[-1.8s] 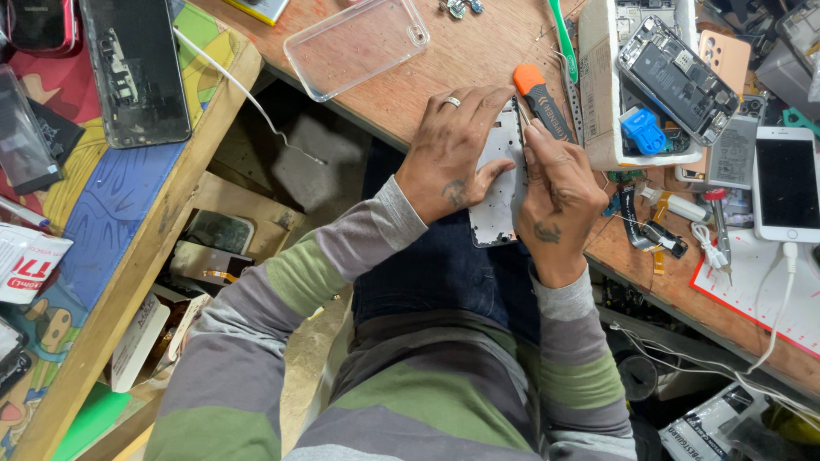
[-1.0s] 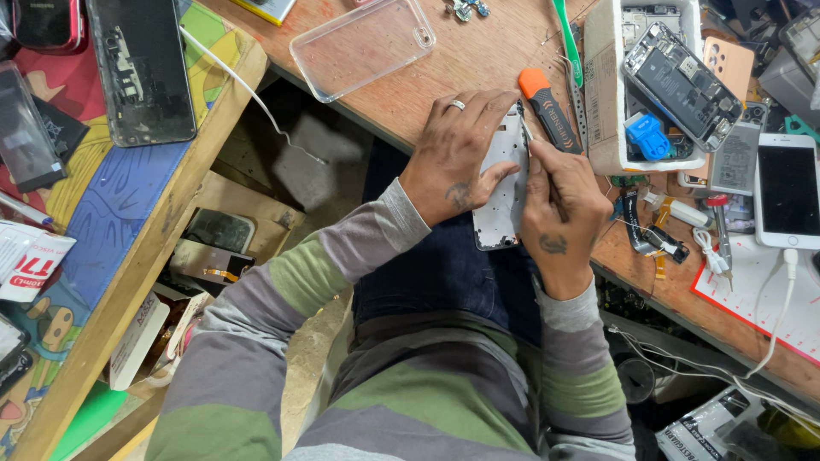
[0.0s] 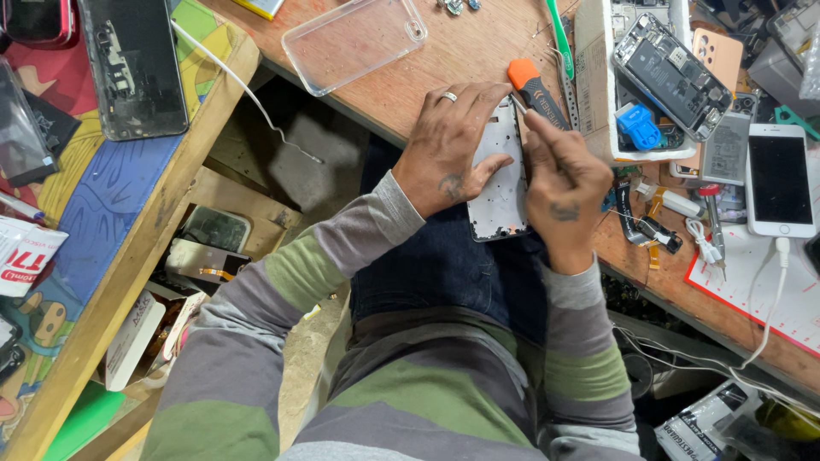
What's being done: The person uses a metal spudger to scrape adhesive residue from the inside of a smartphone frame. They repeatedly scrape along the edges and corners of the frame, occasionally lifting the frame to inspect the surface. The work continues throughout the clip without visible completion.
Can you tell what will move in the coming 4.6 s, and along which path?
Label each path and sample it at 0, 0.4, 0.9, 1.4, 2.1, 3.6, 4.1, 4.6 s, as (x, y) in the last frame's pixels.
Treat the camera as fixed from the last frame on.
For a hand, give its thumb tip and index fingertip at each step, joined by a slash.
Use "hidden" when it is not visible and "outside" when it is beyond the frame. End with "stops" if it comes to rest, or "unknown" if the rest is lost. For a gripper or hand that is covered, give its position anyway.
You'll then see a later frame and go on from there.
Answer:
smartphone frame with silver inner plate: (497, 168) (503, 170) (493, 175) (500, 173) (483, 179) (470, 178) stops
metal tweezer-like spudger: (541, 133) (560, 133) (572, 180) (634, 209) (563, 189) (567, 176) (559, 189) (541, 186)
left hand: (509, 162)/(506, 83) (514, 164)/(511, 78) (511, 137)/(528, 100) (427, 186)/(408, 198) (508, 196)/(491, 104) (474, 204)/(488, 113) stops
right hand: (532, 136)/(536, 111) (551, 131)/(551, 113) (572, 172)/(563, 155) (645, 199)/(622, 185) (557, 182)/(556, 161) (557, 163)/(550, 146) (546, 176)/(540, 163) (531, 176)/(532, 156)

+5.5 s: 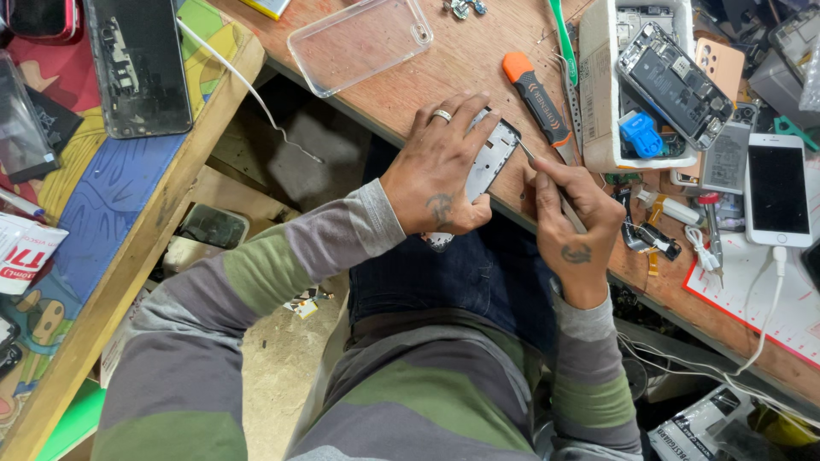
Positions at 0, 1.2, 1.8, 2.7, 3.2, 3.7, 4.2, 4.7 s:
smartphone frame with silver inner plate: (473, 178) (481, 172) (479, 161) (475, 160) (469, 154) (458, 152) stops
metal tweezer-like spudger: (552, 187) (581, 199) (552, 234) (558, 223) (558, 210) (574, 215) (548, 217) (555, 214)
left hand: (475, 201)/(488, 110) (513, 164)/(524, 100) (494, 199)/(474, 194) (458, 169)/(466, 138) (430, 202)/(455, 163) (500, 202)/(487, 165) (515, 194)/(513, 122) (509, 191)/(506, 132)
right hand: (541, 174)/(537, 161) (585, 193)/(574, 175) (561, 234)/(542, 215) (553, 221)/(547, 195) (543, 203)/(552, 178) (564, 205)/(570, 184) (541, 201)/(541, 187) (548, 198)/(545, 186)

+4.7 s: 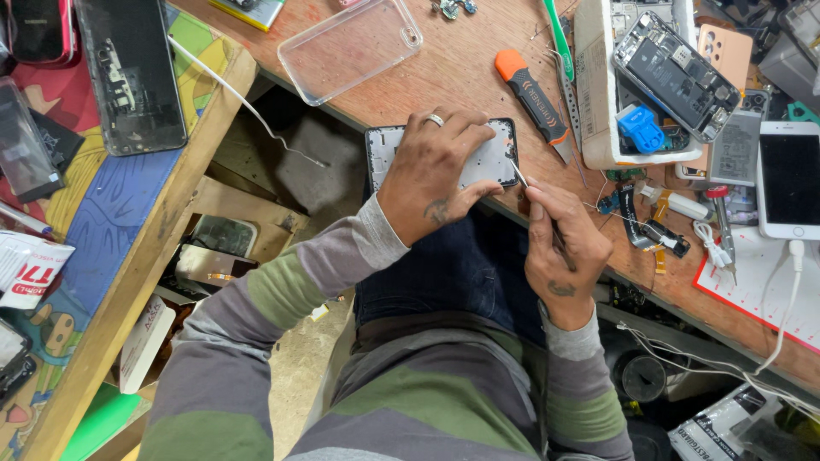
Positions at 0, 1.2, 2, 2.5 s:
left hand: (498, 192)/(491, 132) (497, 191)/(489, 134) (496, 197)/(489, 137) (505, 174)/(510, 149)

